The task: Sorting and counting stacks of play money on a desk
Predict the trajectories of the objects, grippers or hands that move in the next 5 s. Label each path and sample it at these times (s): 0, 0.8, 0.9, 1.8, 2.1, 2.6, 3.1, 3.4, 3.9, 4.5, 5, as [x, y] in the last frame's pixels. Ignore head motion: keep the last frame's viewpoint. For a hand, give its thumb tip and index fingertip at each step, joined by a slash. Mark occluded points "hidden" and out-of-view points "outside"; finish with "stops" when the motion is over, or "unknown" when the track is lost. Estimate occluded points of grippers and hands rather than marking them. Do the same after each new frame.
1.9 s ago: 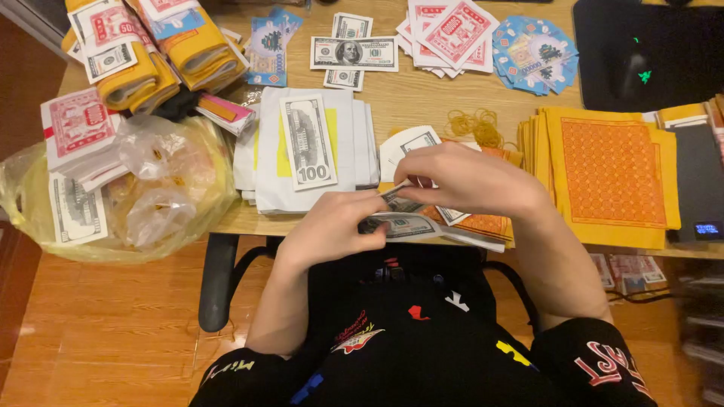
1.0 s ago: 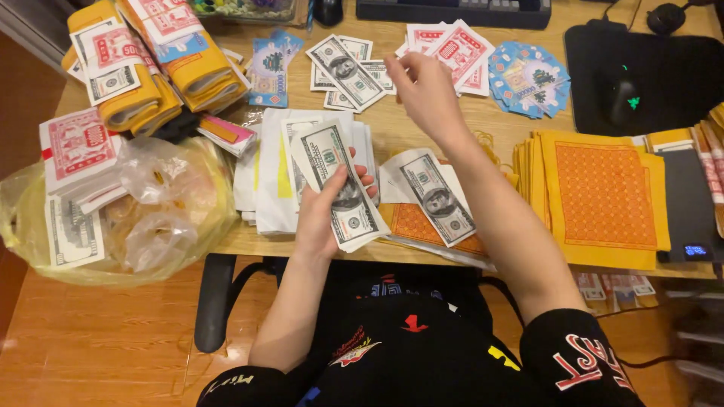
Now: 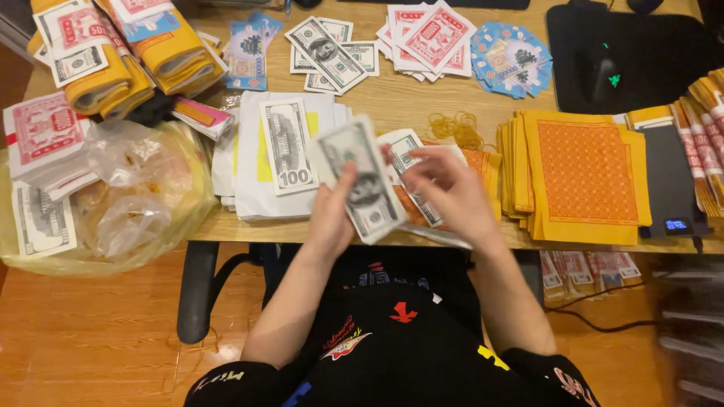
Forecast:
main stack of play $100 bills: [361, 179] [191, 168] [222, 166] [394, 204] [398, 207] [401, 208] [401, 207] [399, 208] [397, 207] [394, 211] [399, 205]
red-orange lighter: hidden hidden hidden hidden hidden hidden [479, 102] [515, 103] [509, 88] [476, 107] [440, 154]
left hand: [368, 148]/[370, 158] [137, 158]/[151, 121] [172, 149]/[186, 116] [381, 165]/[397, 164] [393, 168]/[406, 166] [388, 171]/[406, 169] [388, 169]/[415, 166] [388, 169]/[416, 166] [362, 161]/[414, 160] [372, 169]/[415, 161] [367, 172]/[410, 163]
right hand: [408, 183]/[409, 155] [428, 138]/[420, 138] [427, 145]/[422, 141] [427, 188]/[430, 155] [432, 184]/[435, 152] [470, 165]/[459, 149] [473, 130]/[476, 124] [529, 84]/[516, 82] [506, 97]/[519, 85] [488, 101]/[474, 74] [407, 223]/[396, 205]

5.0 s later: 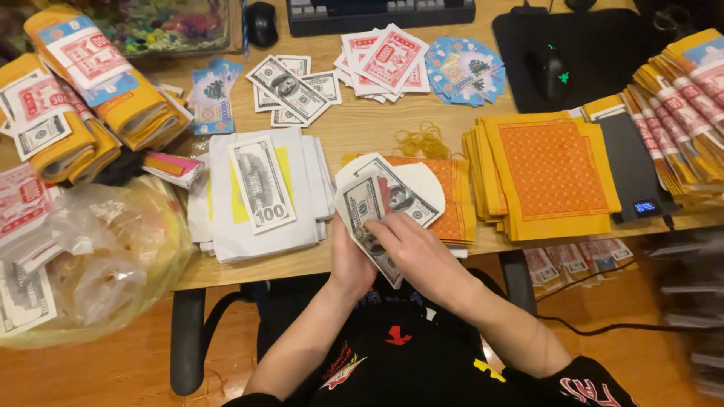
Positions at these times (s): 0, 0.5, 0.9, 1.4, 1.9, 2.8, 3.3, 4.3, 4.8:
main stack of play $100 bills: [371, 224] [360, 226] [368, 217] [366, 220] [349, 215] [366, 218] [354, 221] [334, 202] [352, 198]
red-orange lighter: [398, 172] [377, 214] [374, 212] [371, 210] [395, 219] [601, 141] [531, 151] [398, 170] [416, 171]
left hand: [335, 197]/[377, 182] [311, 212]/[374, 178] [338, 194]/[381, 177] [345, 188]/[387, 178] [344, 199]/[372, 180] [355, 195]/[377, 178] [323, 195]/[371, 185] [320, 182]/[340, 184] [335, 174]/[362, 177]
right hand: [379, 242]/[366, 226] [375, 227]/[374, 203] [384, 233]/[372, 227] [369, 223]/[366, 201] [383, 231]/[392, 205] [608, 130]/[618, 122] [361, 227]/[349, 218] [393, 184]/[394, 165] [406, 162]/[399, 147]

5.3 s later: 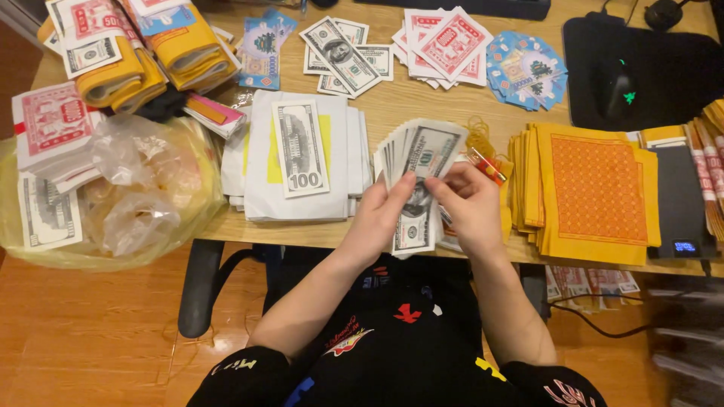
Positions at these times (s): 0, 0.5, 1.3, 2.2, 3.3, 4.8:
main stack of play $100 bills: [420, 184] [434, 200] [434, 206] [436, 207] [428, 214] [433, 227]
left hand: [418, 170]/[435, 174] [396, 166]/[405, 162] [394, 170]/[407, 170] [406, 168]/[407, 152] [398, 169]/[405, 167] [425, 221]/[433, 212]
right hand: [425, 181]/[433, 170] [439, 187]/[441, 178] [439, 191]/[441, 181] [441, 193]/[443, 185] [432, 199]/[432, 190] [530, 219]/[474, 165]

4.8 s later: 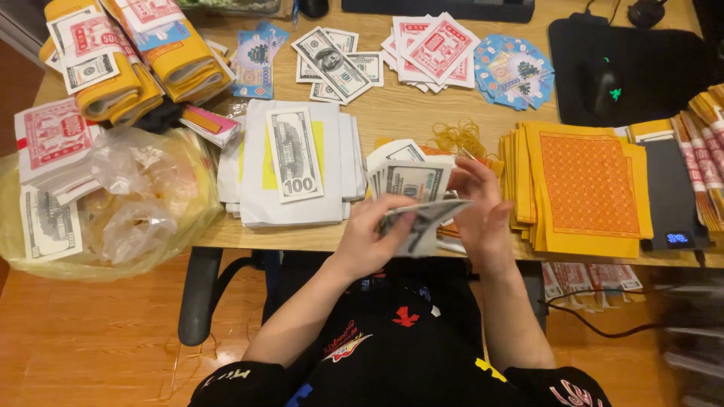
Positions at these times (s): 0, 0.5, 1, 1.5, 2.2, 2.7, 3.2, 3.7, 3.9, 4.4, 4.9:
main stack of play $100 bills: [423, 224] [424, 240] [395, 231] [281, 163] [321, 171] [373, 185] [387, 204] [404, 198] [398, 207] [418, 199] [364, 180]
small bunch of play $100 bills: [413, 181] [413, 188] [425, 171] [356, 43] [341, 56] stops
left hand: [416, 218]/[422, 209] [419, 236]/[407, 225] [399, 227]/[389, 224] [275, 159]/[292, 136] [328, 164]/[332, 133] [390, 205]/[391, 167] [389, 195]/[398, 184] [395, 184]/[396, 190] [401, 188]/[395, 193] [398, 179]/[417, 192] [385, 199]/[390, 163]
right hand: [515, 210]/[460, 162] [403, 194]/[387, 145] [449, 155]/[438, 145] [386, 16]/[388, 18] [352, 131]/[343, 106] [383, 233]/[392, 198] [397, 220]/[415, 184] [428, 208]/[437, 213] [413, 215]/[428, 208] [442, 194]/[428, 195] [472, 171]/[474, 161]

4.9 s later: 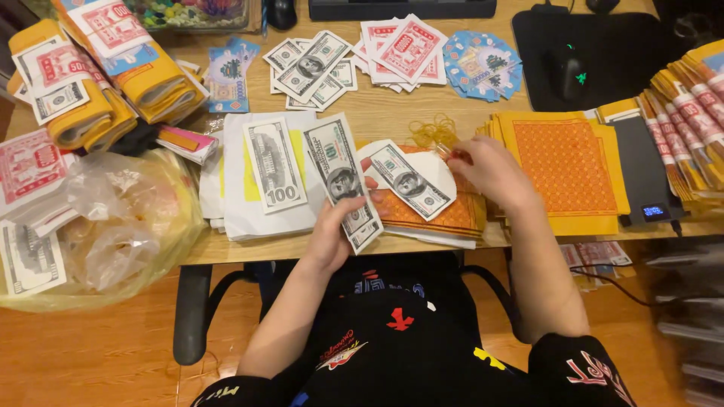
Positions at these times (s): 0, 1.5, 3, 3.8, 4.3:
main stack of play $100 bills: [343, 183] [361, 204] [343, 194] [357, 196] [349, 191]
red-orange lighter: [448, 153] [379, 200] [358, 200] hidden hidden
left hand: [365, 200]/[367, 164] [358, 189]/[389, 187] [314, 195]/[337, 140] [327, 191]/[343, 151] [312, 188]/[362, 162]
right hand: [450, 163]/[451, 154] [382, 210]/[371, 186] [350, 217]/[353, 198] [362, 206]/[363, 187] [362, 220]/[352, 217]

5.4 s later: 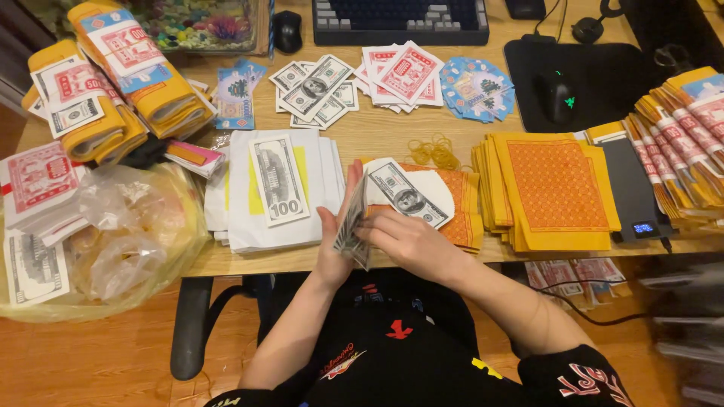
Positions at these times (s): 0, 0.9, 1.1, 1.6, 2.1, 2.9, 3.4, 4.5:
main stack of play $100 bills: [354, 219] [343, 211] [349, 218] [347, 210] [375, 209] [395, 190] [424, 210] [413, 224]
red-orange lighter: hidden [359, 225] [358, 229] [350, 230] [390, 210] [461, 154] stops
left hand: [318, 208]/[353, 164] [316, 206]/[341, 169] [317, 197]/[367, 181] [309, 209]/[333, 166] [400, 248]/[379, 186] [396, 192]/[390, 191] [383, 198]/[386, 197] [382, 197]/[379, 200]
right hand: [366, 237]/[357, 234] [356, 231]/[353, 219] [360, 235]/[358, 218] [353, 240]/[352, 226] [371, 215]/[379, 190] [422, 186]/[412, 165] [426, 203]/[430, 193] [409, 215]/[412, 204]

